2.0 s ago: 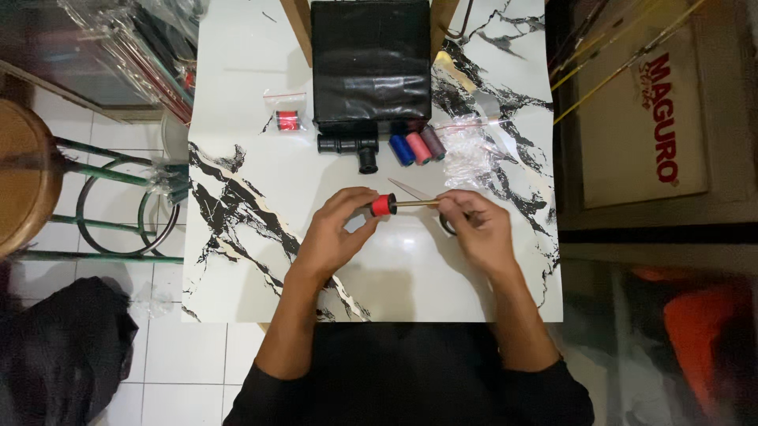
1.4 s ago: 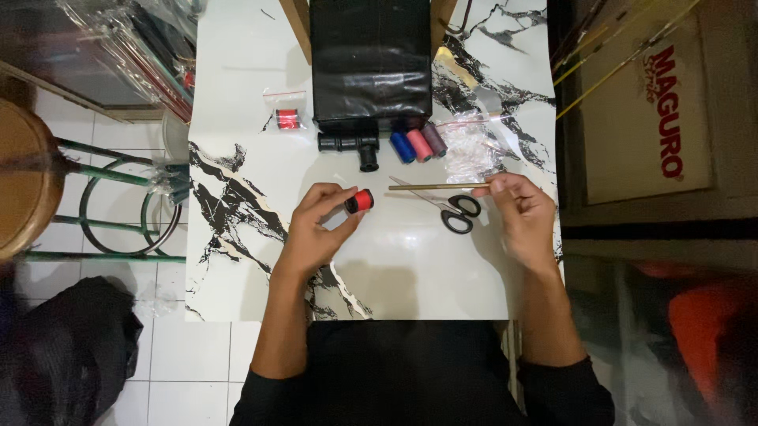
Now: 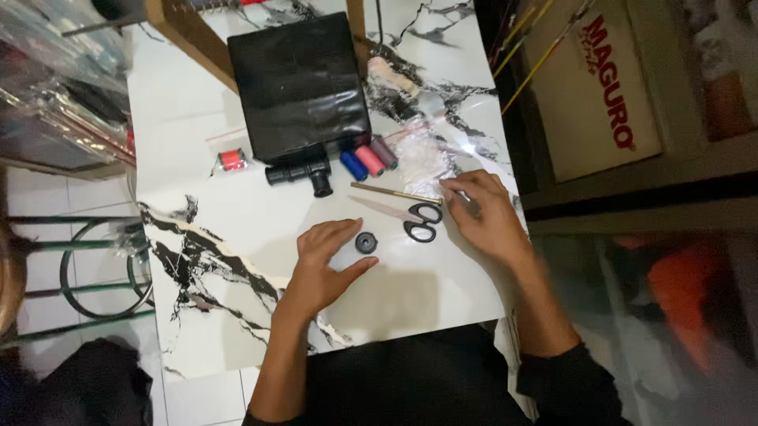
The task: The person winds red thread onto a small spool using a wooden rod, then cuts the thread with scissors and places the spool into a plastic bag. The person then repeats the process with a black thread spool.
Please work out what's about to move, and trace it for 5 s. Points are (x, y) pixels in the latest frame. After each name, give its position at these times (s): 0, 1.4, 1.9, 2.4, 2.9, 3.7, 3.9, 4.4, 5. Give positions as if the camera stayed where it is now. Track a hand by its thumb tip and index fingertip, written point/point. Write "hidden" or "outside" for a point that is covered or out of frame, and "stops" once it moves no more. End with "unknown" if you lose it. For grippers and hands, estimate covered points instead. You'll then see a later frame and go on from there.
small clear zip bag: (426, 169) (434, 157) (359, 190) (341, 204) (338, 204) (343, 221) stops
left hand: (371, 261)/(362, 225) (359, 193)/(364, 190) (361, 189)/(339, 161) (349, 210)/(327, 181) (344, 208)/(322, 185) (336, 215)/(339, 211) (331, 216)/(334, 217) (330, 222)/(337, 213) (333, 221)/(330, 221)
right hand: (450, 198)/(442, 187) (432, 150)/(431, 146) (373, 203)/(379, 192) (352, 222)/(356, 217) (357, 219)/(356, 209) (362, 233)/(348, 232) (349, 234)/(341, 225) (355, 232)/(353, 225) (362, 222)/(354, 218)

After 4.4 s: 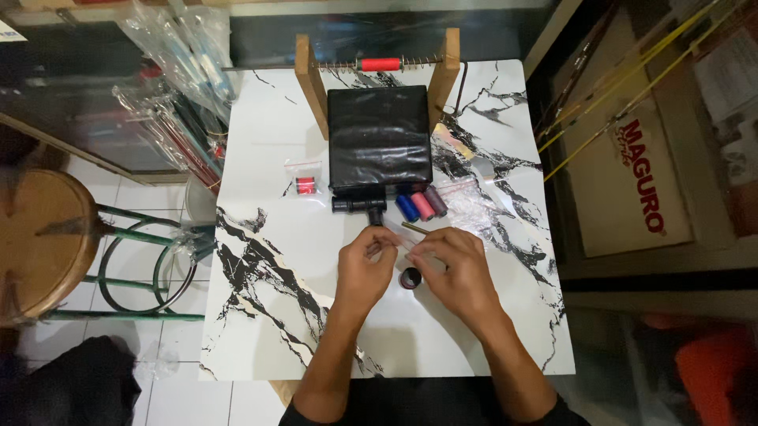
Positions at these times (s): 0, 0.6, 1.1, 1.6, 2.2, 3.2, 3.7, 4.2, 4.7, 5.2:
small spool of red thread: (410, 278) (410, 278) (410, 278) (410, 278) (410, 278) (410, 278) (417, 283) (398, 267) (380, 226) (349, 238)
small clear zip bag: (403, 245) (405, 246) (401, 247) (402, 242) (406, 242) (384, 272) (344, 256) (332, 258) (345, 250) (341, 254)
left hand: (393, 247)/(401, 240) (397, 246)/(394, 245) (398, 250)/(399, 251) (395, 242)/(401, 239) (402, 246)/(403, 234) (380, 255)/(393, 239) (319, 244)/(335, 235) (305, 243)/(325, 231) (319, 242)/(337, 231) (323, 242)/(340, 230)
right hand: (413, 259)/(413, 253) (420, 251)/(415, 247) (416, 250)/(409, 243) (410, 249)/(405, 243) (419, 247)/(414, 238) (389, 271)/(386, 269) (401, 291)/(398, 271) (401, 283)/(398, 274) (384, 240)/(384, 221) (352, 245)/(349, 239)

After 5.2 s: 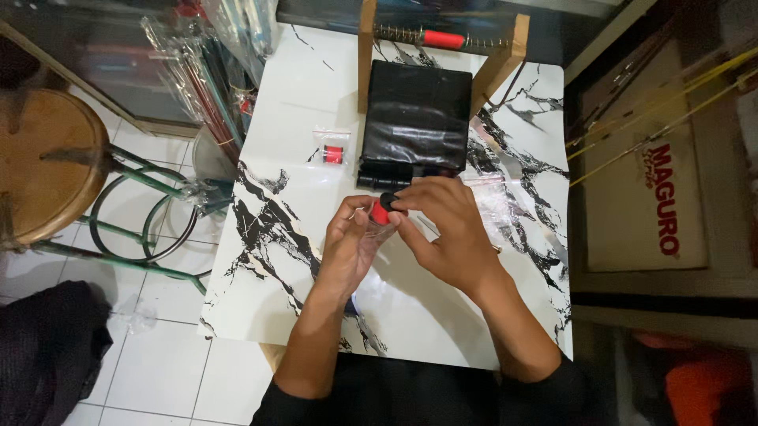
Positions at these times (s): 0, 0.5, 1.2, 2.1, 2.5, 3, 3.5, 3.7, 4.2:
small spool of red thread: (384, 209) (382, 214) (379, 206) (375, 208) (378, 211) (387, 219) (406, 228) (414, 231) (419, 238)
small clear zip bag: (372, 224) (379, 227) (380, 217) (380, 210) (383, 209) (405, 206) (426, 216) (431, 222) (436, 232)
left hand: (358, 209)/(372, 200) (362, 203)/(373, 203) (379, 217)/(377, 197) (386, 208)/(377, 193) (389, 214)/(373, 192) (383, 213)/(371, 202) (397, 210)/(396, 195) (399, 213)/(398, 204) (407, 216)/(408, 210)
right hand: (393, 214)/(392, 207) (393, 208)/(398, 218) (398, 217)/(399, 215) (393, 223)/(392, 209) (400, 224)/(393, 224) (425, 211)/(415, 211) (431, 211)/(415, 202) (435, 212)/(425, 193) (415, 222)/(410, 215)

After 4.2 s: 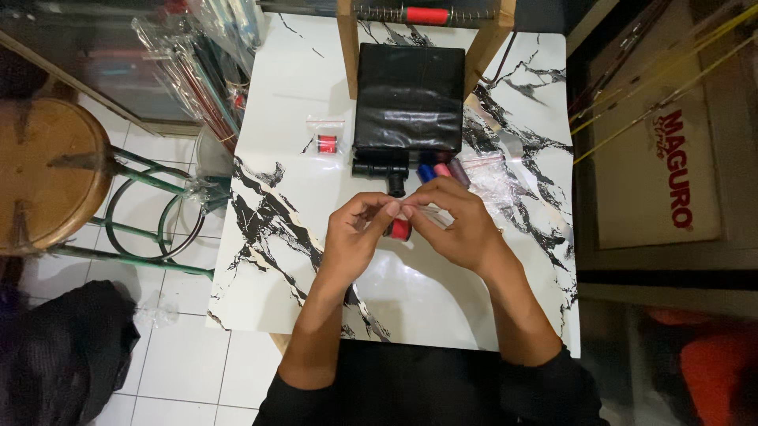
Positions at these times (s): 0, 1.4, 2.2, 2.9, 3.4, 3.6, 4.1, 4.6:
small spool of red thread: (399, 230) (340, 237) (397, 228) (381, 164) (311, 130) stops
small clear zip bag: (400, 225) (344, 230) (396, 220) (380, 155) (309, 120) stops
left hand: (398, 206)/(399, 200) (327, 212)/(333, 205) (386, 212)/(390, 207) (362, 132)/(352, 122) (350, 144)/(328, 126) (368, 156)/(328, 130) (412, 188)/(405, 159) (427, 187)/(412, 161)
right hand: (407, 212)/(401, 205) (465, 201)/(456, 185) (410, 198)/(407, 196) (426, 254)/(425, 251) (419, 233)/(421, 227) (427, 218)/(428, 215) (480, 196)/(484, 191) (480, 193)/(481, 191)

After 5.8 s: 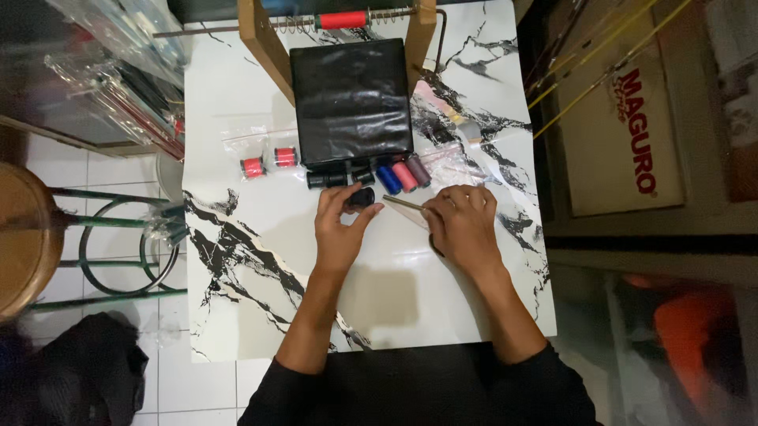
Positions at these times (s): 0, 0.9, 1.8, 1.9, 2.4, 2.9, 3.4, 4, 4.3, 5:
thin brown rod: (420, 208) (375, 214) (369, 212) (370, 213) (355, 232) (341, 234) (311, 237) (299, 219) (298, 218) (316, 234)
small black spool: (361, 198) (333, 224) (321, 224) (320, 226) (339, 239) (334, 233) (309, 232) (268, 226) (261, 230) (281, 272)
left hand: (379, 207)/(359, 185) (354, 218)/(348, 195) (342, 216)/(341, 205) (337, 223)/(338, 207) (354, 248)/(356, 234) (354, 231)/(363, 227) (343, 228)/(349, 224) (337, 207)/(341, 199) (339, 205)/(343, 196) (364, 215)/(359, 206)
right hand: (429, 213)/(427, 206) (416, 208)/(405, 203) (430, 195)/(415, 189) (428, 198)/(415, 190) (399, 215)/(397, 208) (382, 240)/(379, 200) (408, 193)/(403, 189) (362, 160)/(363, 148) (372, 161)/(373, 156) (369, 183)/(368, 176)

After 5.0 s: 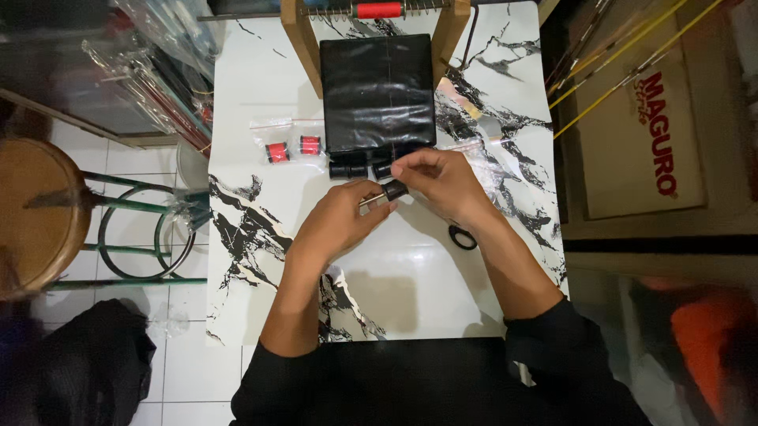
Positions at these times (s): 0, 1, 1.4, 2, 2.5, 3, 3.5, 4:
thin brown rod: (371, 200) (374, 208) (362, 210) (357, 219) (357, 202) (340, 197) stops
small black spool: (394, 189) (399, 201) (389, 197) (387, 211) (373, 199) (367, 186) (365, 193) (371, 191)
left hand: (391, 203)/(385, 195) (396, 216)/(391, 212) (386, 210)/(384, 210) (384, 223)/(380, 218) (360, 186)/(342, 219) (354, 185)/(346, 212) (361, 197)/(355, 210) (362, 189)/(359, 205)
right hand: (396, 174)/(394, 168) (397, 157)/(398, 146) (391, 192)/(385, 181) (394, 181)/(389, 183) (386, 221)/(382, 220) (398, 202)/(395, 195) (397, 198)/(391, 191) (380, 200)/(376, 178)

